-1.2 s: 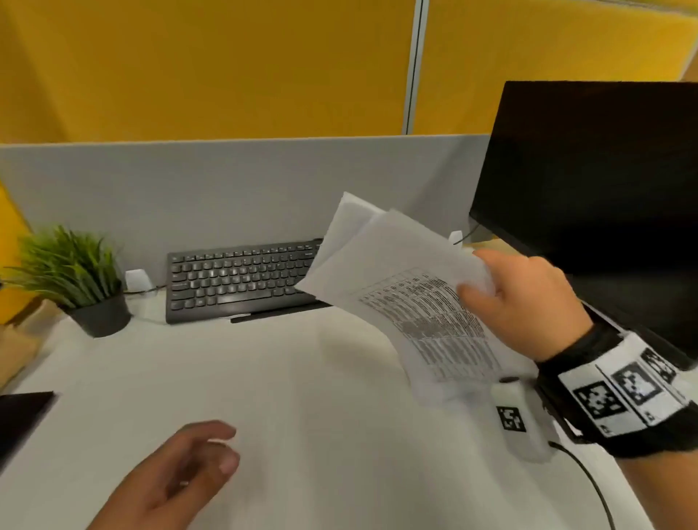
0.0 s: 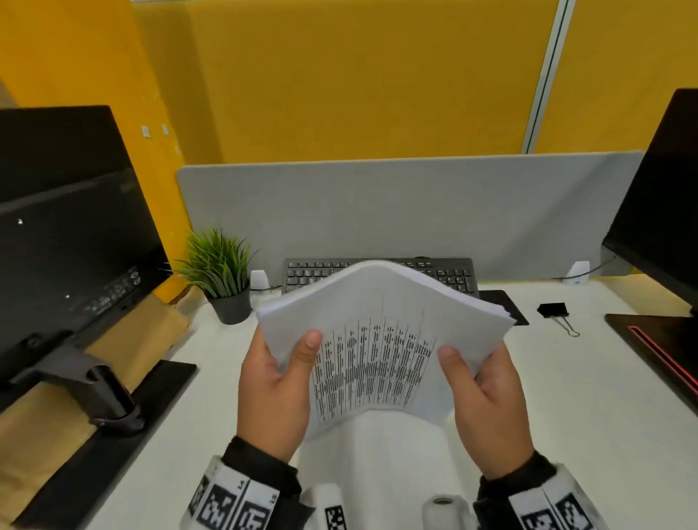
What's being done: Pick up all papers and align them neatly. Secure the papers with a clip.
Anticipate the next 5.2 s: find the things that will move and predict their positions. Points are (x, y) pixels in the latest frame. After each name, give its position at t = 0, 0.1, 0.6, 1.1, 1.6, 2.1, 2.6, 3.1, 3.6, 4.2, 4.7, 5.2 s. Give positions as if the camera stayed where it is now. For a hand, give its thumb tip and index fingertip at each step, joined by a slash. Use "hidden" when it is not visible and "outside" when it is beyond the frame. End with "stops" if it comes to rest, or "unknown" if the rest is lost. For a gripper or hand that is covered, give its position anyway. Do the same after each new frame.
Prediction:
stack of printed white papers: (376, 344) (378, 349) (374, 369) (372, 362) (366, 379) (386, 384) (394, 401) (398, 395) (395, 327) (388, 347) (378, 351) (356, 340)
left hand: (326, 340)/(305, 309) (320, 336)/(293, 302) (323, 350)/(287, 325) (321, 365)/(295, 339) (287, 393)/(267, 349) (296, 397)/(287, 379) (290, 396)/(273, 365) (334, 372)/(333, 354) (341, 325)/(325, 301) (349, 354)/(336, 336) (347, 350)/(336, 348) (332, 356)/(319, 340)
right hand: (436, 346)/(452, 318) (438, 342)/(458, 315) (439, 365)/(446, 339) (437, 374)/(441, 355) (456, 354)/(508, 297) (475, 393)/(471, 362) (501, 396)/(494, 357) (437, 372)/(438, 295) (457, 337)/(463, 304) (434, 374)/(440, 349) (536, 309)/(543, 303) (539, 308)/(544, 306)

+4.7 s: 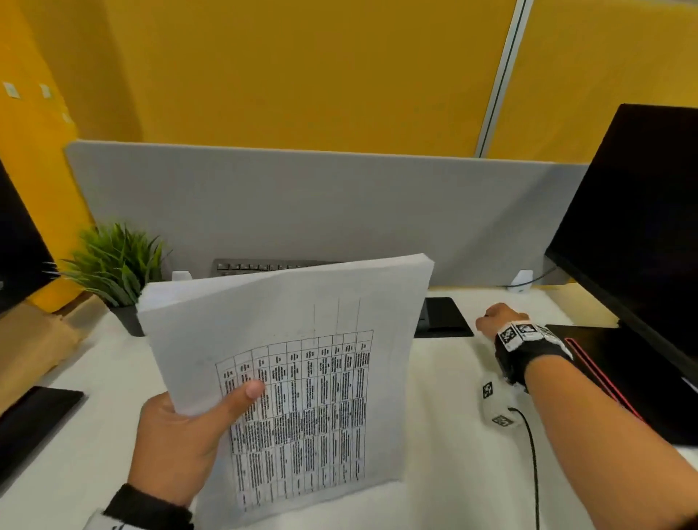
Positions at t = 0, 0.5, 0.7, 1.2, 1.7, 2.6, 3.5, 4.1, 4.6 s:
stack of printed white papers: (297, 388) (275, 369) (283, 375) (295, 399) (299, 403) (324, 416) (348, 444) (350, 448) (350, 469)
black binder clip: (494, 323) (492, 312) (502, 301) (380, 397) (346, 378) (278, 431) (441, 322) (387, 317) (389, 330)
left hand: (258, 387)/(242, 387) (242, 392)/(227, 372) (254, 383)/(242, 376) (258, 392)/(243, 378) (272, 394)/(250, 382) (287, 396)/(276, 400) (309, 429)/(278, 444) (313, 431)/(289, 413) (315, 450)/(301, 431)
right hand: (481, 322)/(488, 314) (485, 318)/(489, 316) (497, 272)/(492, 276) (295, 473)/(383, 310) (301, 402)/(347, 313) (306, 434)/(287, 374) (466, 330)/(424, 275) (423, 341)/(373, 254) (341, 370)/(334, 268)

